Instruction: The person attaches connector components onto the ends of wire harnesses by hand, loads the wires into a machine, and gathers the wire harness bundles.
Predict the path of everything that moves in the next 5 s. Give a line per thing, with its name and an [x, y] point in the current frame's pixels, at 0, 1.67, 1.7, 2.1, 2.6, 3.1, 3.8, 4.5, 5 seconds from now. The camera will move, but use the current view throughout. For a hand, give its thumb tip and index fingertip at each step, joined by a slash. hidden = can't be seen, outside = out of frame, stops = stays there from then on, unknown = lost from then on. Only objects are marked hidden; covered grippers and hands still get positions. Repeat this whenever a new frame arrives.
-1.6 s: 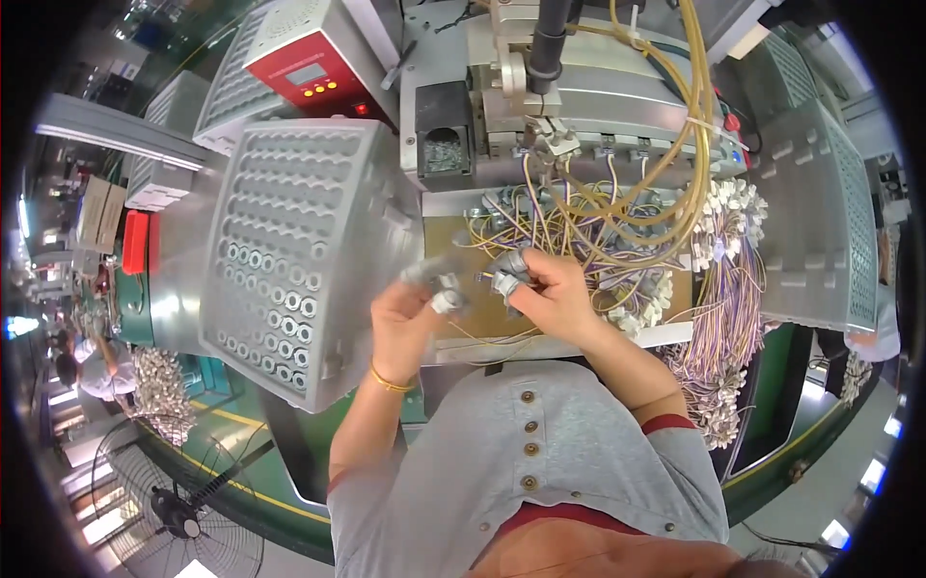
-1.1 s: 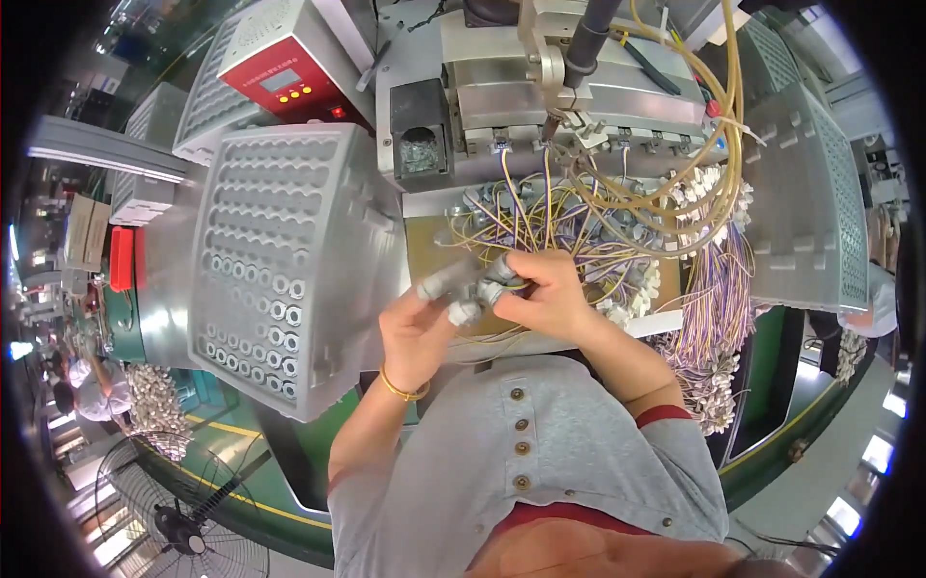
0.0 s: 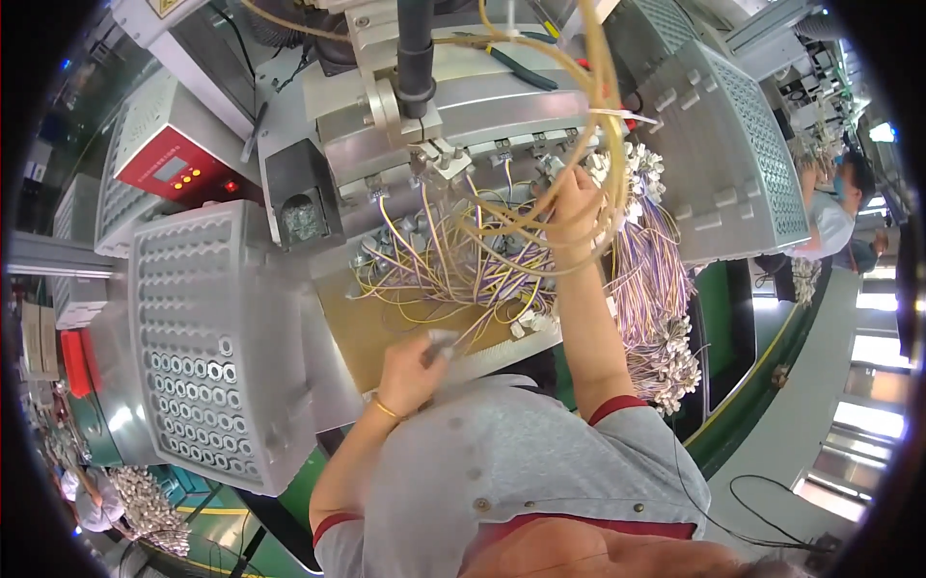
purple-yellow wire harness: hidden [405, 326] [403, 327] [399, 332] [428, 323] [417, 327] [529, 282] [470, 310] [461, 318]
small round metal component: hidden [316, 340] [327, 339] [363, 335] [381, 342] [392, 329] [504, 228] [576, 165] hidden
left hand: [449, 357]/[456, 340] [311, 356]/[306, 319] [325, 352]/[320, 315] [368, 351]/[352, 315] [389, 359]/[373, 319] [381, 339]/[379, 315] [449, 354]/[453, 342] [327, 369]/[324, 353] [319, 371]/[318, 352]
right hand: [558, 168]/[557, 178] [408, 324]/[396, 311] [409, 325]/[396, 311] [392, 335]/[392, 331] [411, 330]/[423, 323] [410, 340]/[404, 335] [594, 174]/[591, 180] [583, 171]/[583, 163] [582, 188]/[581, 191]

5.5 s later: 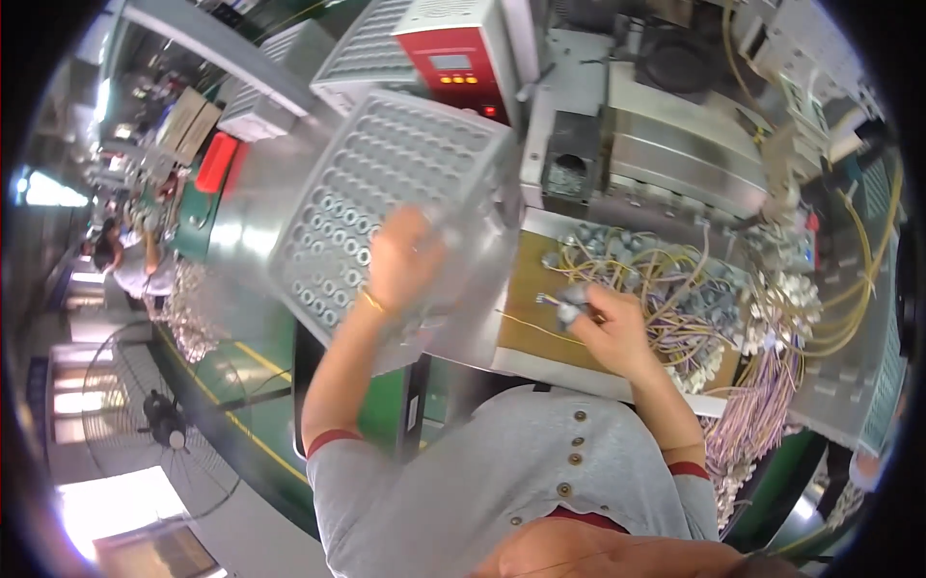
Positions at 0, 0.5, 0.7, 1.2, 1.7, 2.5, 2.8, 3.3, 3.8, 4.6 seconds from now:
purple-yellow wire harness: [572, 308] [573, 294] [570, 300] [591, 312] [578, 299] [605, 298] [599, 315] [629, 249] stops
small round metal component: hidden [340, 203] [511, 288] [555, 304] [552, 287] [634, 215] [637, 199] stops
small round metal component: hidden hidden hidden hidden hidden hidden hidden hidden [431, 260] [563, 303]
left hand: [437, 240]/[432, 218] [350, 217]/[349, 198] [505, 295]/[506, 261] [548, 315]/[553, 281] [532, 282]/[546, 269] [487, 321]/[490, 307] [487, 307]/[491, 289] [370, 235]/[356, 227] [425, 270]/[425, 238] [543, 316]/[551, 288]
right hand: [569, 316]/[567, 304] [570, 295]/[571, 290] [564, 298]/[569, 296] [574, 308]/[585, 306] [565, 299]/[563, 294] [637, 216]/[632, 223] [631, 238]/[637, 234] [565, 321]/[562, 318] [558, 303]/[555, 295] [563, 320]/[576, 318]

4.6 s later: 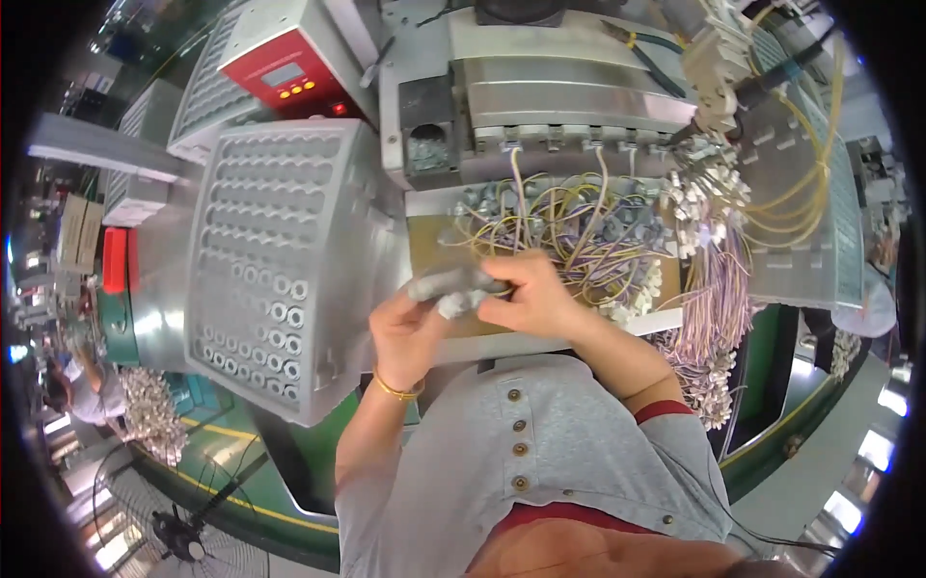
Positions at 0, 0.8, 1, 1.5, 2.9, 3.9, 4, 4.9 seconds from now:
purple-yellow wire harness: [495, 292] [560, 229] [557, 225] hidden [554, 206] stops
small round metal component: [463, 289] [560, 171] [556, 162] hidden [557, 148] [557, 148] [557, 148] hidden
left hand: [453, 304]/[449, 274] [493, 312]/[498, 292] [473, 304]/[476, 285] [469, 295]/[473, 281] [478, 296]/[480, 282] [477, 296]/[478, 286] [480, 296]/[481, 285] [456, 364]/[458, 343]
right hand: [474, 300]/[488, 293] [560, 185]/[559, 193] [567, 174]/[562, 182] [580, 197]/[590, 200] outside outside/[625, 574] outside/[644, 554] [553, 383]/[546, 360]

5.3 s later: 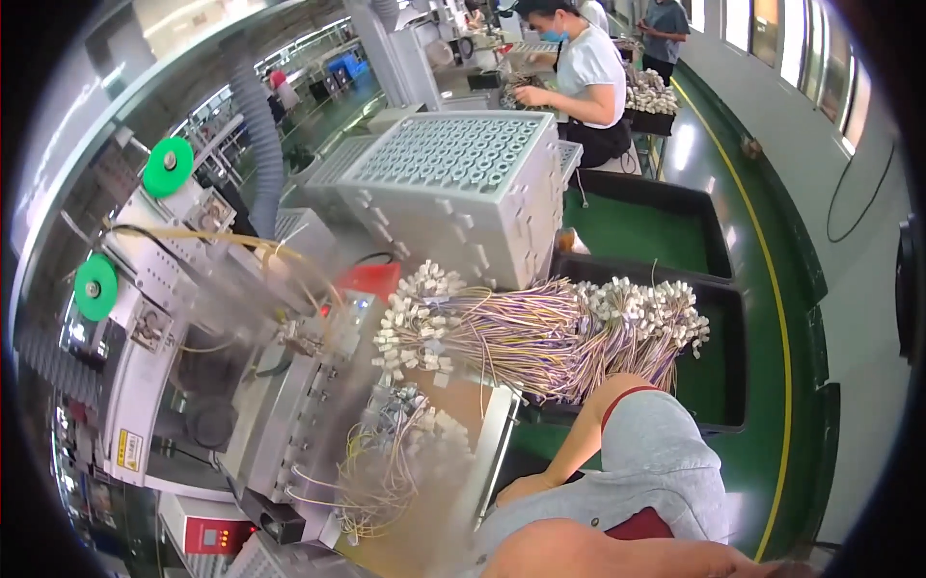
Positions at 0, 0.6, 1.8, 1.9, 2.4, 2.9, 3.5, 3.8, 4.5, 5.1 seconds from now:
right hand: [512, 510]/[501, 505] [503, 511]/[493, 504] [524, 519]/[508, 519] [521, 518]/[505, 518] [527, 507]/[515, 508] [553, 495]/[544, 494] [547, 500]/[537, 499] [540, 506]/[531, 505] [530, 510]/[521, 509] [525, 513]/[519, 511]

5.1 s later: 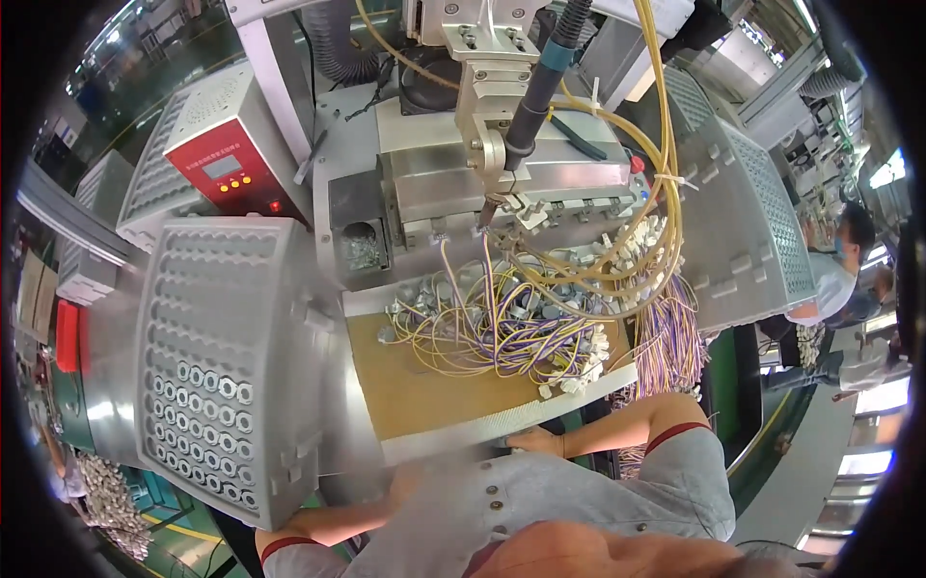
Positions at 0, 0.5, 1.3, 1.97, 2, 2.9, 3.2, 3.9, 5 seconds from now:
tangled bundle of harnesses with grey caps: [503, 325] [503, 325] [503, 325] [503, 325] [503, 325] [503, 325] [509, 308] [469, 434] hidden
left hand: [436, 487]/[438, 467] [437, 484]/[438, 465] [412, 469]/[420, 455] [420, 310]/[418, 286] [419, 301]/[421, 281] [505, 410]/[513, 397] [508, 341]/[517, 338] [493, 435]/[467, 369] outside
right hand: [513, 456]/[510, 448] [515, 461]/[507, 448] [628, 292]/[628, 270] [648, 200]/[652, 185] [647, 207]/[651, 194] [544, 275]/[544, 274] [628, 333]/[627, 310] [585, 272]/[583, 261] [567, 280]/[572, 274]

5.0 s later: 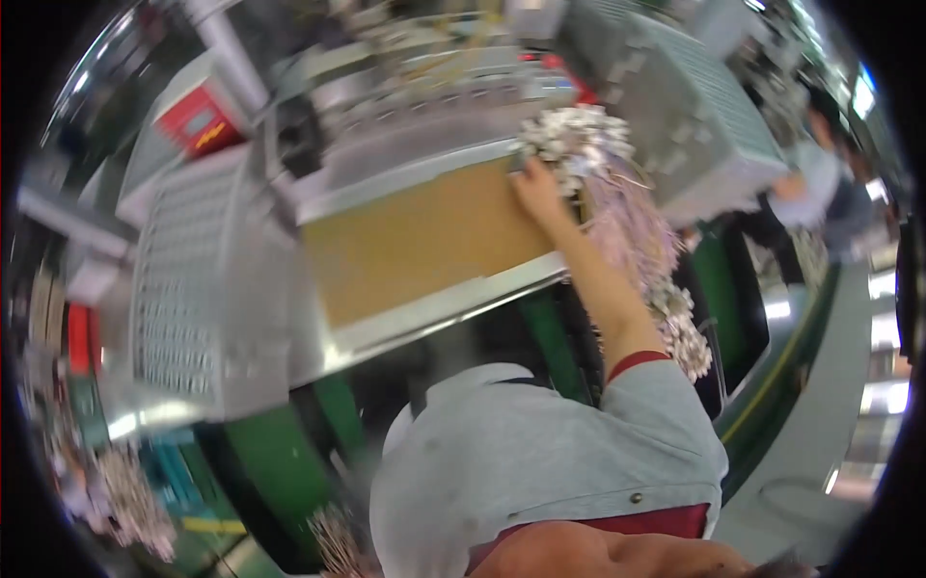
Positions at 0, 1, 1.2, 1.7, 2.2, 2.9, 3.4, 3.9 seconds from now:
straight bundle of purple-yellow harnesses: hidden [761, 216] [716, 236] [757, 264] [549, 185] [440, 208] [415, 211] [415, 211]
purple-yellow wire harness: hidden hidden hidden hidden hidden hidden [425, 189] [388, 219]
left hand: [375, 530]/[362, 535] [453, 296]/[459, 282] [449, 292]/[452, 279] [483, 274]/[475, 232] [385, 244]/[369, 215] [424, 265]/[402, 215] [425, 295]/[411, 244] [357, 266]/[331, 242]
right hand: [519, 175]/[525, 170] [748, 224]/[755, 205] [725, 227]/[732, 214] [736, 225]/[725, 206] [533, 157]/[509, 151] [464, 204]/[453, 173] [436, 193]/[428, 177] [396, 213]/[387, 199]

